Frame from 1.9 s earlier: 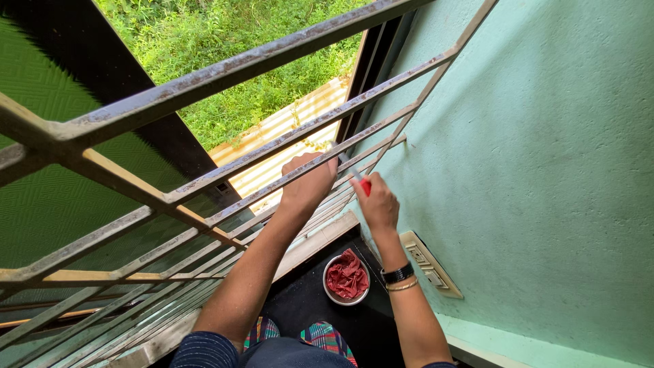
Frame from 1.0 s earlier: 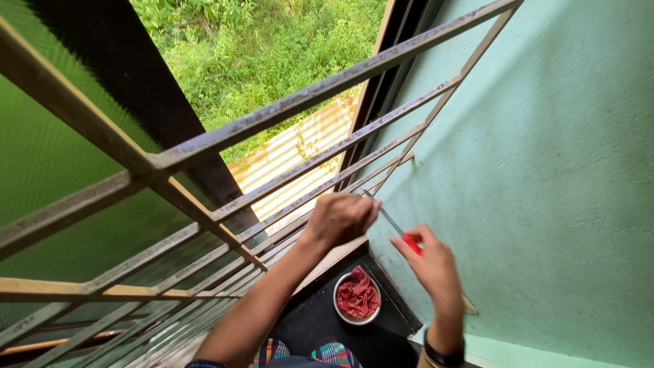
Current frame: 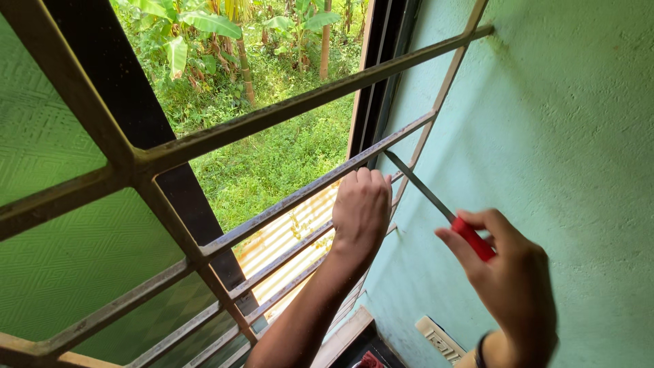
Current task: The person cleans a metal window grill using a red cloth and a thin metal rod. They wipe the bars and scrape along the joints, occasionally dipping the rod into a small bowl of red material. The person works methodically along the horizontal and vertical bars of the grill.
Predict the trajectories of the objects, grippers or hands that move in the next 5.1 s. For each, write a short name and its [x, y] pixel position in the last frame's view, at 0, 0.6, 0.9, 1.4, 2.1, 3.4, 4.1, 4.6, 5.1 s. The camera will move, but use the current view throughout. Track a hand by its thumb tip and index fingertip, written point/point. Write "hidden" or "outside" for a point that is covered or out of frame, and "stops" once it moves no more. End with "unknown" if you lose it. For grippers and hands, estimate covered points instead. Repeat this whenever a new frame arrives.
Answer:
red-handled knife: [455, 221] [484, 138] [549, 153] [367, 97] [455, 12] [404, 168] [403, 148] [394, 117] [391, 239]
left hand: [391, 179]/[375, 190] [400, 182]/[386, 188] [428, 174]/[422, 172] [405, 119]/[401, 115] [381, 117]/[380, 137] [374, 177]/[359, 197] [374, 153]/[359, 174] [359, 125]/[349, 142] [393, 219]/[382, 202]
right hand: [442, 237]/[465, 222] [466, 149]/[499, 135] [523, 169]/[556, 147] [357, 122]/[391, 115] [452, 20]/[481, 35] [391, 160]/[385, 168] [390, 137]/[387, 146] [376, 111]/[378, 115] unknown

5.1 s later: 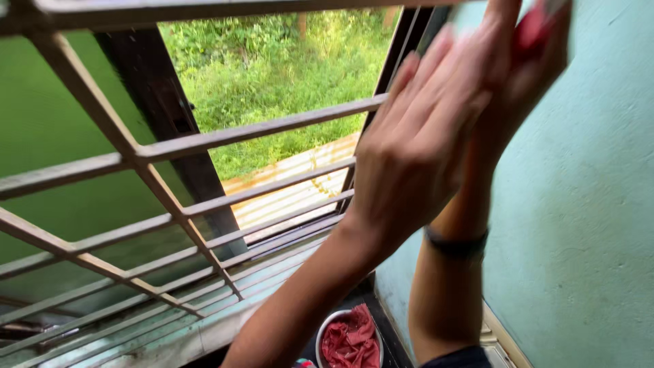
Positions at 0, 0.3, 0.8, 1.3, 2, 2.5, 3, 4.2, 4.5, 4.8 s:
red-handled knife: [426, 184] [402, 260] [341, 314] [335, 309] [315, 294] [323, 302] stops
thin long-handled paintbrush: hidden hidden hidden hidden hidden hidden [281, 354] [373, 295] [371, 291] [376, 291]
left hand: [469, 107]/[460, 65] [390, 283]/[389, 255] [338, 312]/[337, 311] [292, 313]/[293, 315] [302, 318]/[301, 314] [292, 340]/[292, 341] [287, 344]/[286, 343] [323, 292]/[325, 286] [312, 287]/[319, 280] [325, 288]/[323, 283]

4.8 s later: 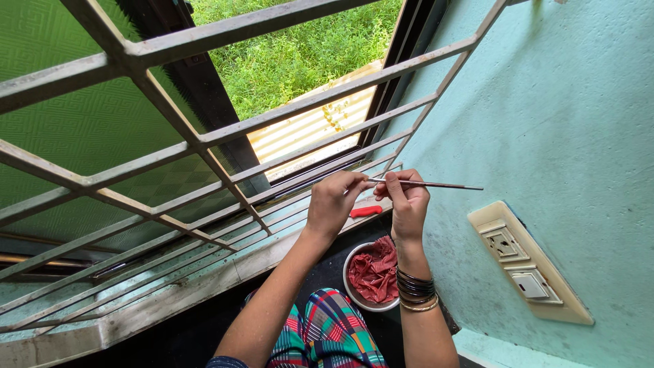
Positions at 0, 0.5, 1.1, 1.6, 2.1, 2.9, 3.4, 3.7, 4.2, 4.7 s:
thin long-handled paintbrush: [421, 184] [420, 194] [431, 182] [462, 154] [591, 6] hidden hidden hidden hidden hidden
left hand: [365, 183]/[363, 179] [362, 182]/[362, 177] [373, 182]/[369, 178] [387, 122]/[392, 90] outside unknown
right hand: [394, 173]/[392, 179] [374, 183]/[374, 187] [396, 165]/[399, 167] [432, 133]/[419, 137] outside/[507, 0] unknown

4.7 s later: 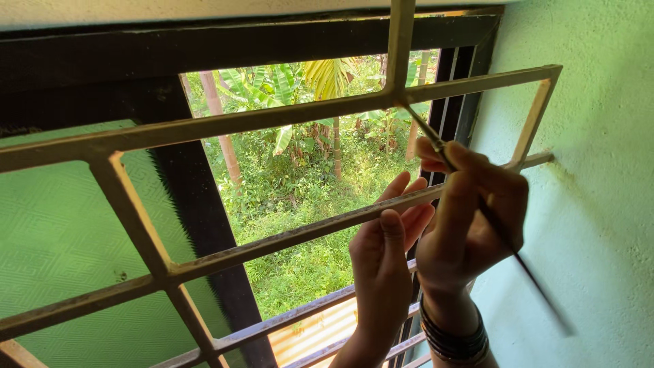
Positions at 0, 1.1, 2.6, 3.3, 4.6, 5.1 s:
thin long-handled paintbrush: [486, 213] [282, 219] [410, 204] [504, 213] [608, 248] [540, 296]
left hand: [390, 211]/[405, 181] [285, 240]/[307, 217] [302, 246]/[310, 204] [358, 235]/[356, 206] [459, 267]/[459, 232] [460, 275]/[448, 268]
right hand: [463, 172]/[457, 160] [236, 197]/[236, 178] [329, 207]/[330, 215] [447, 190]/[439, 209] [586, 226]/[572, 234] [518, 252]/[516, 258]

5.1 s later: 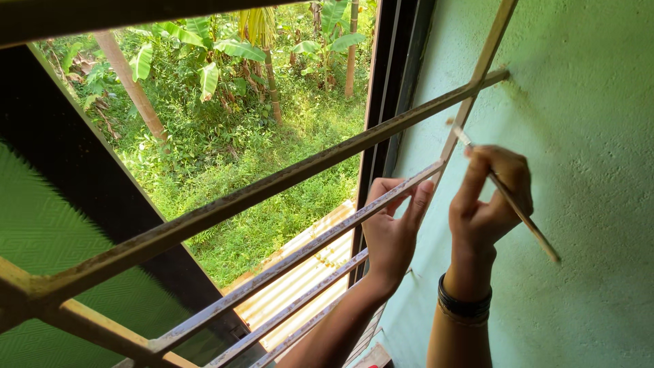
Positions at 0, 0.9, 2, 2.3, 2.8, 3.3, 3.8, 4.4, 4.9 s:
thin long-handled paintbrush: [503, 189] [527, 146] [495, 156] [486, 180] [435, 225] [322, 292] [337, 315] [324, 321] [267, 302]
left hand: [428, 187]/[415, 183] [406, 200]/[398, 179] [397, 227]/[388, 202] [381, 239]/[372, 213] [344, 268]/[337, 242] [339, 289]/[334, 262] [334, 287]/[333, 267] [313, 288]/[325, 264] [316, 274]/[323, 254]
right hand: [481, 152]/[479, 159] [471, 139]/[467, 159] [444, 155]/[441, 176] [428, 177]/[425, 197] [373, 220]/[372, 234] [278, 307]/[283, 305] [267, 317]/[270, 316] [247, 327]/[251, 324] [229, 317]/[231, 293]

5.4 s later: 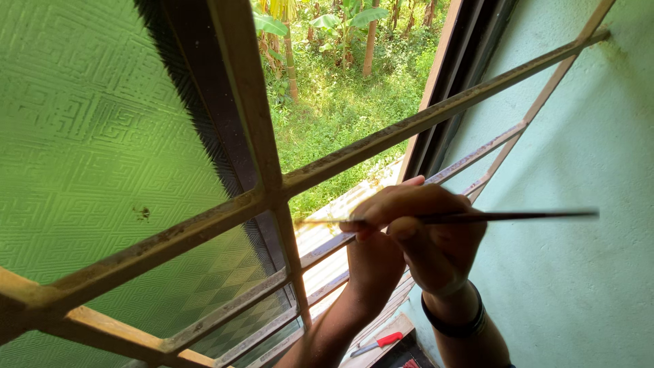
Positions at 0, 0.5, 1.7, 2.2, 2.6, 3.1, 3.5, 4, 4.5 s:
thin long-handled paintbrush: [446, 218] [532, 194] [513, 233] [532, 243] [555, 224] [518, 222] [494, 263] [366, 312] [305, 318]
left hand: [420, 212]/[418, 187] [433, 203]/[425, 180] [452, 226]/[442, 208] [453, 229]/[446, 212] [450, 236]/[442, 215] [449, 237]/[441, 216] [409, 265]/[402, 243] [363, 282]/[361, 262] [343, 282]/[364, 261]
right hand: [408, 229]/[387, 209] [519, 174]/[499, 162] [497, 198]/[499, 200] [502, 217]/[496, 220] [506, 211]/[498, 218] [474, 214]/[470, 222] [435, 250]/[435, 254] [305, 322]/[306, 317] [272, 335]/[270, 315]

